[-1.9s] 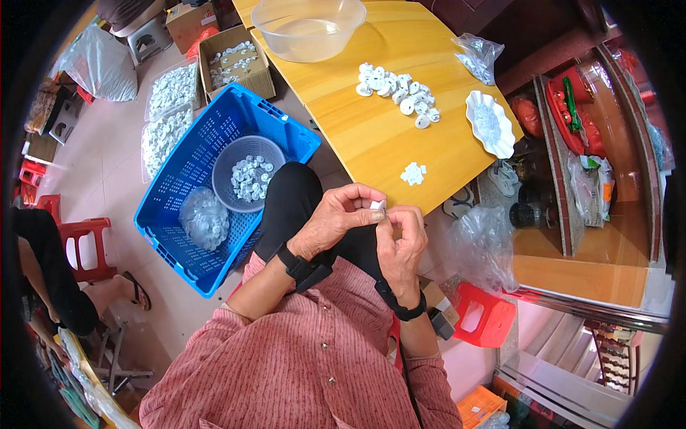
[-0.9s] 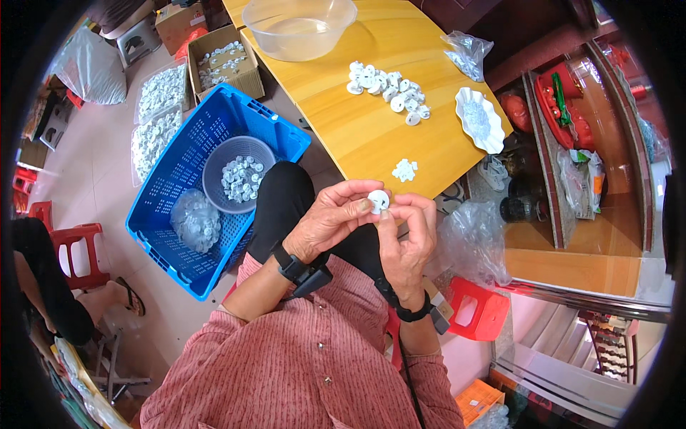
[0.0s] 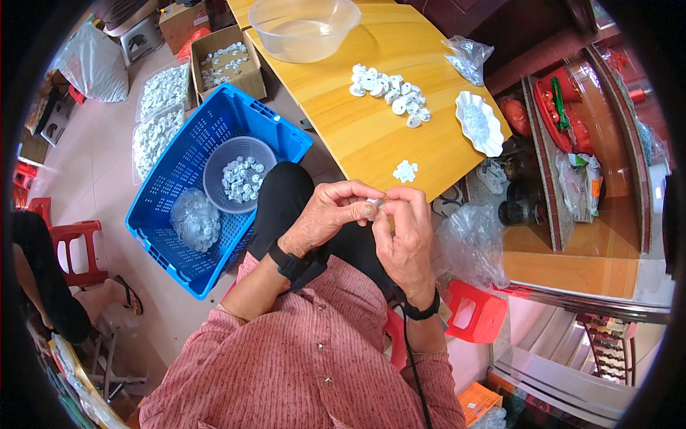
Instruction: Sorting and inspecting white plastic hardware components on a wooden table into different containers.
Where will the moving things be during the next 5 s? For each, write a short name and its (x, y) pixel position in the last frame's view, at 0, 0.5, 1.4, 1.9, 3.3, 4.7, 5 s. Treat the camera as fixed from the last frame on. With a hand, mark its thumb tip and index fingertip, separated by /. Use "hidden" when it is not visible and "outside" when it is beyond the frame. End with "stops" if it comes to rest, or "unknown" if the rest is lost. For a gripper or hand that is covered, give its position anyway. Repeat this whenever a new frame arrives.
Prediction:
white plastic disc: (374, 205) (375, 207) (309, 153) hidden hidden hidden hidden
left hand: (372, 207)/(381, 197) (371, 205)/(380, 196) (296, 145)/(308, 142) (237, 150)/(241, 149) (380, 152)/(380, 145) (358, 206)/(362, 197) (359, 208)/(363, 200)
right hand: (383, 211)/(388, 208) (384, 208)/(391, 206) (387, 209)/(393, 210) (395, 210)/(400, 209) (398, 205)/(402, 204) (397, 187)/(402, 185) (403, 189)/(407, 188)

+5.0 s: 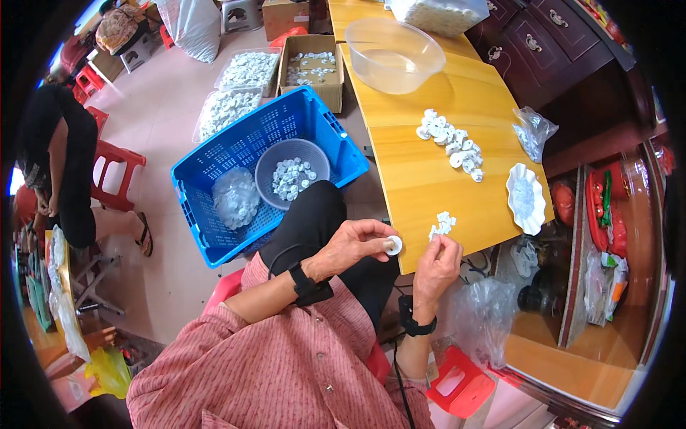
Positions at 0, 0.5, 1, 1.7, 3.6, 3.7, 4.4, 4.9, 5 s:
small white plastic insert: hidden (432, 235) (427, 241) (406, 242) hidden hidden hidden hidden hidden
left hand: (389, 241)/(396, 235) (386, 240)/(392, 234) (391, 240)/(397, 234) (391, 241)/(398, 229) (392, 249)/(399, 234) (392, 249)/(398, 234) (353, 161)/(348, 151) (450, 171)/(461, 165) (450, 172)/(458, 167)
right hand: (436, 238)/(440, 239) (437, 241)/(438, 238) (432, 245)/(434, 246) (405, 246)/(409, 249) (405, 243)/(403, 246) (404, 242)/(402, 246) (436, 252)/(437, 253) stops

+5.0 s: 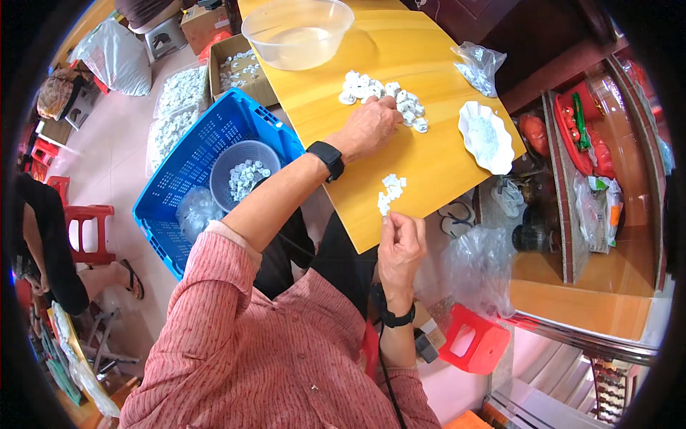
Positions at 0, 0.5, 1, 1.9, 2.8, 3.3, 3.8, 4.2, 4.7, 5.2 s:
white plastic disc: hidden hidden (361, 201) (354, 221) (349, 228) (349, 217) stops
small white plastic insert: hidden hidden (393, 209) hidden (362, 210) (364, 216) (365, 219) (363, 221) hidden hidden
left hand: (390, 130)/(398, 123) (366, 148)/(365, 141) (362, 194)/(365, 195) (356, 207)/(361, 215) (354, 216)/(358, 222) (343, 205)/(357, 209) (344, 211)/(356, 205) (347, 219)/(358, 202) (344, 222)/(355, 203) (348, 226)/(358, 208)
right hand: (389, 220)/(394, 216) (388, 211)/(394, 210) (395, 210)/(390, 212) (362, 217)/(368, 213) (364, 218)/(365, 212) (366, 221)/(369, 220) (367, 222)/(372, 222) (364, 224)/(370, 222) (363, 227)/(368, 224) (357, 229)/(364, 227)

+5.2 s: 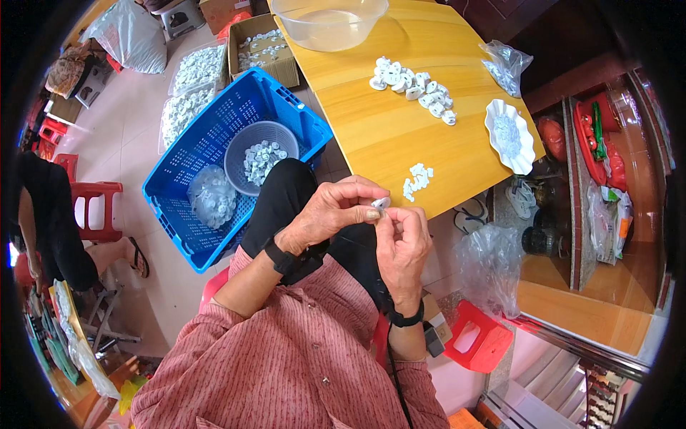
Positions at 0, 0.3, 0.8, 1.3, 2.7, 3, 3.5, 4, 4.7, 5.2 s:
white plastic disc: (381, 204) (379, 200) (377, 202) (376, 201) (375, 199) (350, 180) (265, 142) hidden hidden hidden
left hand: (375, 212)/(385, 195) (373, 207)/(384, 194) (374, 210)/(384, 196) (374, 210)/(384, 196) (371, 206)/(380, 195) (346, 179)/(354, 170) (260, 135)/(264, 131) (328, 146)/(332, 145) (384, 179)/(381, 172) (383, 183)/(382, 176)
right hand: (384, 216)/(391, 215) (382, 213)/(389, 212) (383, 214)/(389, 214) (381, 211)/(387, 214) (378, 209)/(381, 211) (391, 209)/(391, 212) (420, 215)/(420, 217) (412, 201)/(419, 198) (409, 206)/(415, 207) (410, 211)/(418, 213)

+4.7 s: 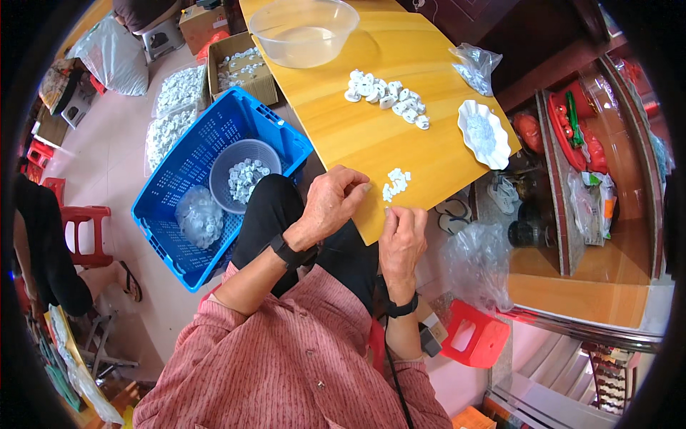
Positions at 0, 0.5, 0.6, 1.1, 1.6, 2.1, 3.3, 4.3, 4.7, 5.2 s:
pile of white plastic discs: (388, 97) (388, 97) (388, 97) (388, 97) (388, 97) (388, 97) (399, 121) (374, 145) (369, 133) (369, 133)
left hand: (364, 187)/(361, 180) (364, 190)/(362, 184) (364, 190)/(362, 184) (365, 192)/(363, 185) (364, 196)/(363, 186) (380, 168)/(380, 155) (380, 155)/(390, 133) (407, 135)/(409, 129) (393, 111)/(393, 100) (364, 174)/(364, 164)

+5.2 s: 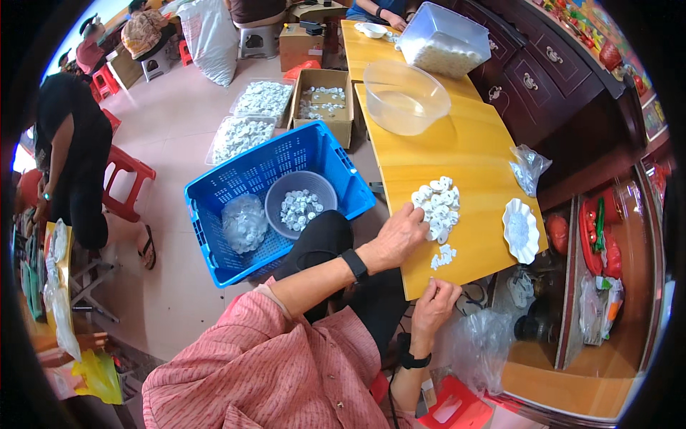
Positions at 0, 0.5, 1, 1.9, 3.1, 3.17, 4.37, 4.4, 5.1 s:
white plastic disc: hidden hidden (391, 271) (393, 266) (398, 262) (399, 261) (404, 265) stops
left hand: (418, 239)/(421, 231) (411, 259)/(408, 254) (394, 261)/(399, 265) (391, 257)/(401, 260) (390, 253)/(403, 253) (391, 253)/(403, 252) (394, 262)/(405, 255) (394, 262)/(405, 256) (397, 275)/(405, 262)
right hand: (433, 281)/(437, 282) (434, 278)/(439, 278) (441, 273)/(444, 272) (436, 286)/(439, 278) (416, 282)/(415, 283) (418, 279)/(417, 280) (412, 274)/(424, 264) stops

